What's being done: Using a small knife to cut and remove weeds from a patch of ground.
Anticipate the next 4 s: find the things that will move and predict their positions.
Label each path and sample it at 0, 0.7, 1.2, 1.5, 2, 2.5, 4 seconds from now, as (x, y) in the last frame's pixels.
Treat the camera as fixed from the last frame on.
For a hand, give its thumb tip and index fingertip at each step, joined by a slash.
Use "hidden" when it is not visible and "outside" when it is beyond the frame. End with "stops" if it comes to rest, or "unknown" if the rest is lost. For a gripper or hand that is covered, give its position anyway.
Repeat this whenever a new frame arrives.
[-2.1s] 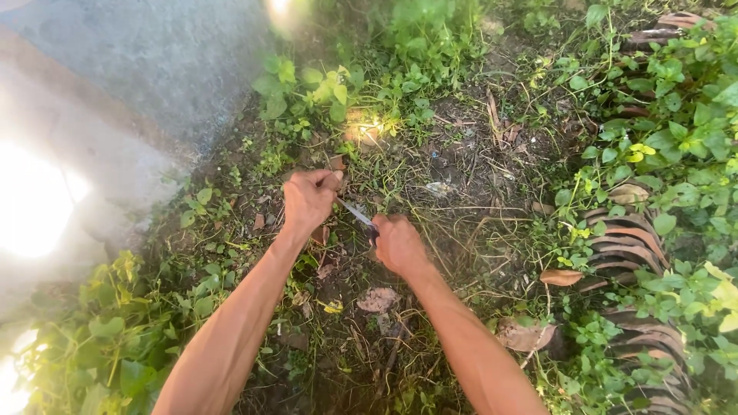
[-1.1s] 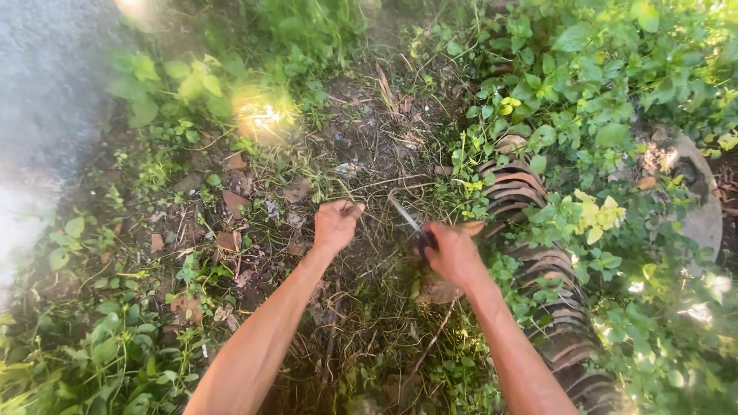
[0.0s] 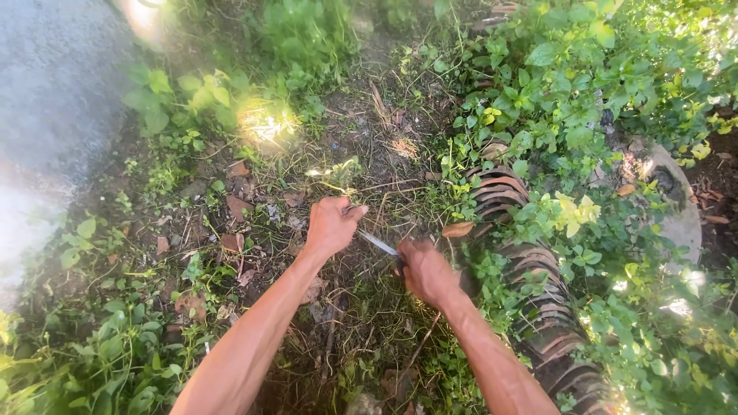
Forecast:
black-handled scissors: (389, 250) (382, 246) (378, 231) (423, 214) (418, 233) (422, 236) (442, 173)
bunch of long stringy weeds: (340, 182) (339, 184) (329, 156) (286, 140) (339, 195) (292, 158) (353, 158)
left hand: (364, 209)/(352, 223) (364, 212)/(348, 231) (347, 180)/(345, 193) (283, 157)/(281, 174) (343, 219)/(343, 207) (306, 170)/(303, 174) (349, 163)/(345, 165)
right hand: (408, 265)/(402, 253) (408, 260)/(398, 249) (399, 250)/(395, 247) (431, 238)/(427, 229) (424, 256)/(427, 244) (426, 256)/(428, 246) (454, 198)/(455, 190)

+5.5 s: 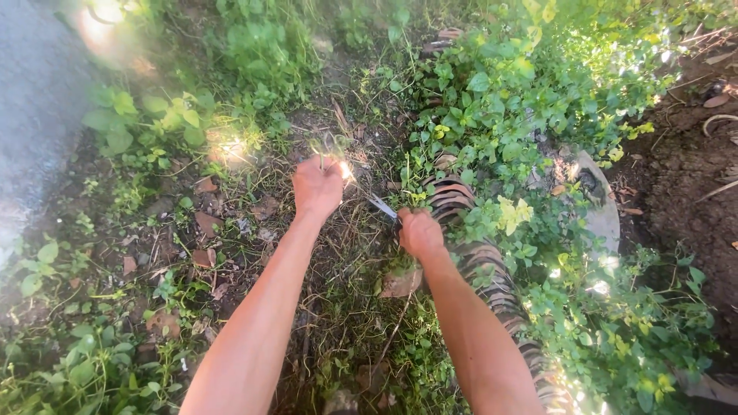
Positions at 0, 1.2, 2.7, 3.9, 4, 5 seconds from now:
black-handled scissors: (389, 212) (386, 212) (380, 212) (404, 221) (404, 220) (394, 203)
bunch of long stringy weeds: (331, 154) (272, 167) (318, 169) (332, 191) (333, 187) (347, 169)
left hand: (333, 167)/(334, 169) (304, 179)/(296, 186) (345, 177)/(344, 186) (357, 212)/(352, 215) (356, 209)/(354, 208) (375, 192)/(368, 196)
right hand: (404, 229)/(405, 216) (384, 231)/(397, 216) (394, 230)/(395, 223) (414, 239)/(413, 231) (413, 240)/(414, 230) (399, 223)/(405, 211)

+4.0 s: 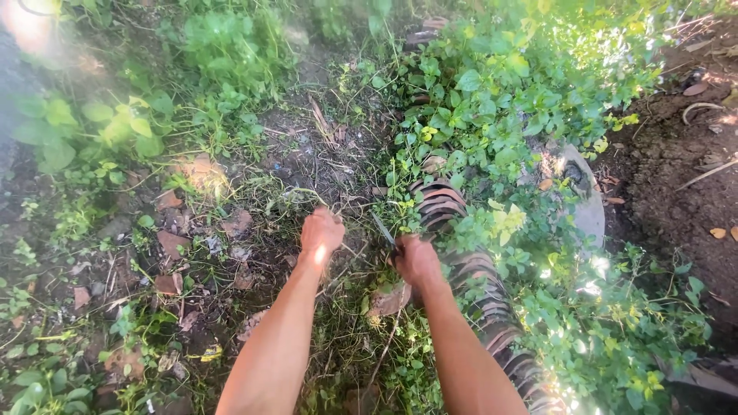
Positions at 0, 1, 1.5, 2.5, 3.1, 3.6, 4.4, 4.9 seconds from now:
black-handled scissors: (389, 235) (377, 214) (389, 200) (376, 179) (370, 177) (355, 173) (353, 171) (360, 174)
bunch of long stringy weeds: (308, 199) (322, 183) (298, 171) outside outside hidden hidden hidden
left hand: (335, 223)/(333, 222) (356, 208)/(348, 212) (333, 191)/(328, 196) outside unknown
right hand: (399, 257)/(400, 245) (383, 237)/(390, 222) (392, 226)/(396, 214) (373, 203)/(387, 190) (366, 203)/(382, 186) (350, 197)/(367, 182) stops

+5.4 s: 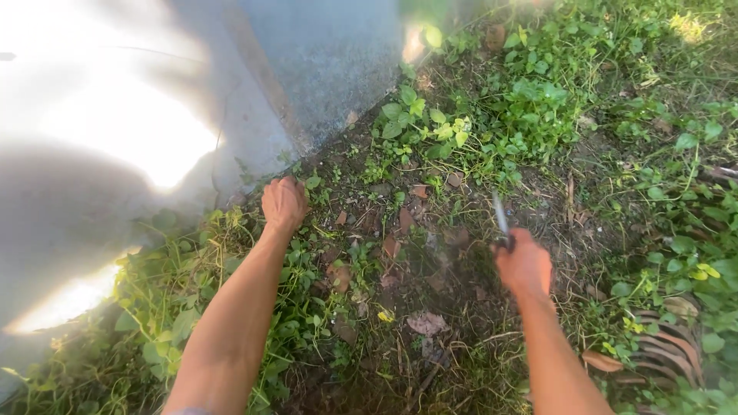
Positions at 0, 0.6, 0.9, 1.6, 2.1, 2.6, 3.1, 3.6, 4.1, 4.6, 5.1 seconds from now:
black-handled scissors: (504, 227) (331, 218) (315, 208) (295, 219) (290, 222) (376, 189) (364, 204) (301, 222) (277, 220) (279, 221) (332, 177)
small leafy weed sprig: (309, 184) (289, 183) (283, 168) (270, 162) (266, 171) (185, 182) hidden hidden hidden hidden hidden
small weed tuft: hidden hidden hidden hidden hidden hidden hidden (255, 201) (252, 202) (249, 203) (192, 188)
left hand: (303, 186)/(296, 186) (282, 187)/(279, 188) (271, 174)/(278, 172) (258, 168)/(263, 161) (254, 172)/(262, 165) (179, 194)/(180, 198) (272, 207)/(264, 193) (247, 198)/(248, 198) (245, 201)/(248, 201) (243, 208)/(249, 207) (191, 189)/(191, 205)
right hand: (495, 246)/(509, 238) (351, 237)/(350, 225) (332, 227)/(332, 213) (320, 233)/(313, 220) (311, 229)/(307, 227) (373, 208)/(378, 200) (371, 221)/(373, 212) (322, 236)/(317, 228) (302, 232)/(296, 224) (303, 233)/(297, 225) (331, 201)/(341, 186)

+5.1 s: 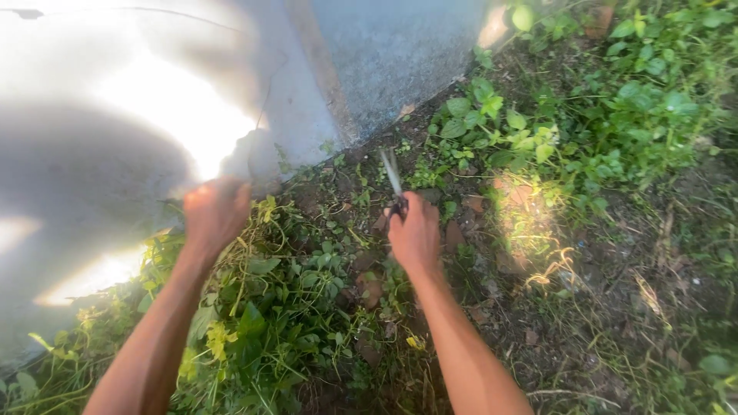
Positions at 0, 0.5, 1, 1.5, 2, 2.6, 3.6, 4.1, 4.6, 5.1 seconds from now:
black-handled scissors: (397, 189) (519, 244) (607, 283) outside outside (704, 410) (714, 397) (659, 401) (651, 394) (686, 407)
handful of thin weed stems: hidden hidden hidden hidden hidden hidden hidden (647, 351) (656, 355) (584, 311)
left hand: (243, 186)/(242, 202) (247, 235)/(239, 224) (425, 270)/(420, 270) (518, 302)/(516, 298) (597, 319)/(582, 314) (629, 329)/(628, 330) (605, 327)/(590, 318) (643, 349)/(642, 348) (656, 356)/(654, 354) (572, 304)/(565, 296)
right hand: (392, 216)/(405, 200) (505, 256)/(520, 251) (597, 309)/(619, 294) outside outside outside outside outside outside outside

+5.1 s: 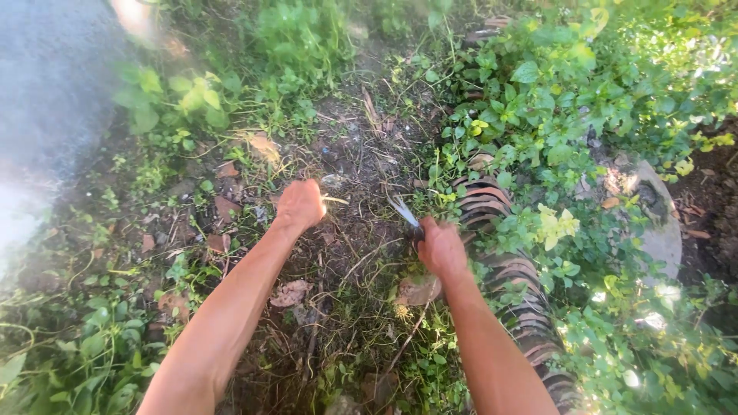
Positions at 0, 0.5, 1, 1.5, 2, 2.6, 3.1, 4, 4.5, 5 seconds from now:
black-handled scissors: (412, 221) (355, 236) (367, 218) (369, 216) (347, 199) (263, 183) (250, 185) (252, 187) stops
handful of thin weed stems: (331, 199) (324, 217) (256, 153) (264, 195) (272, 172) (164, 125) (158, 136) (163, 156) (181, 168) (191, 172)
left hand: (318, 200)/(313, 197) (312, 210)/(308, 215) (266, 159)/(271, 160) (282, 193)/(258, 204) (266, 178)/(270, 178) (168, 121)/(162, 121) (160, 124)/(156, 125) (167, 141)/(167, 138) (181, 158)/(181, 153) (188, 163)/(187, 159)
right hand: (422, 244)/(425, 222) (383, 249)/(380, 237) (385, 239)/(384, 226) (387, 239)/(385, 228) (360, 224)/(361, 205) (273, 203)/(275, 183) (264, 204)/(266, 186) (268, 212)/(271, 183) (279, 214)/(279, 192) (275, 208)/(275, 190)

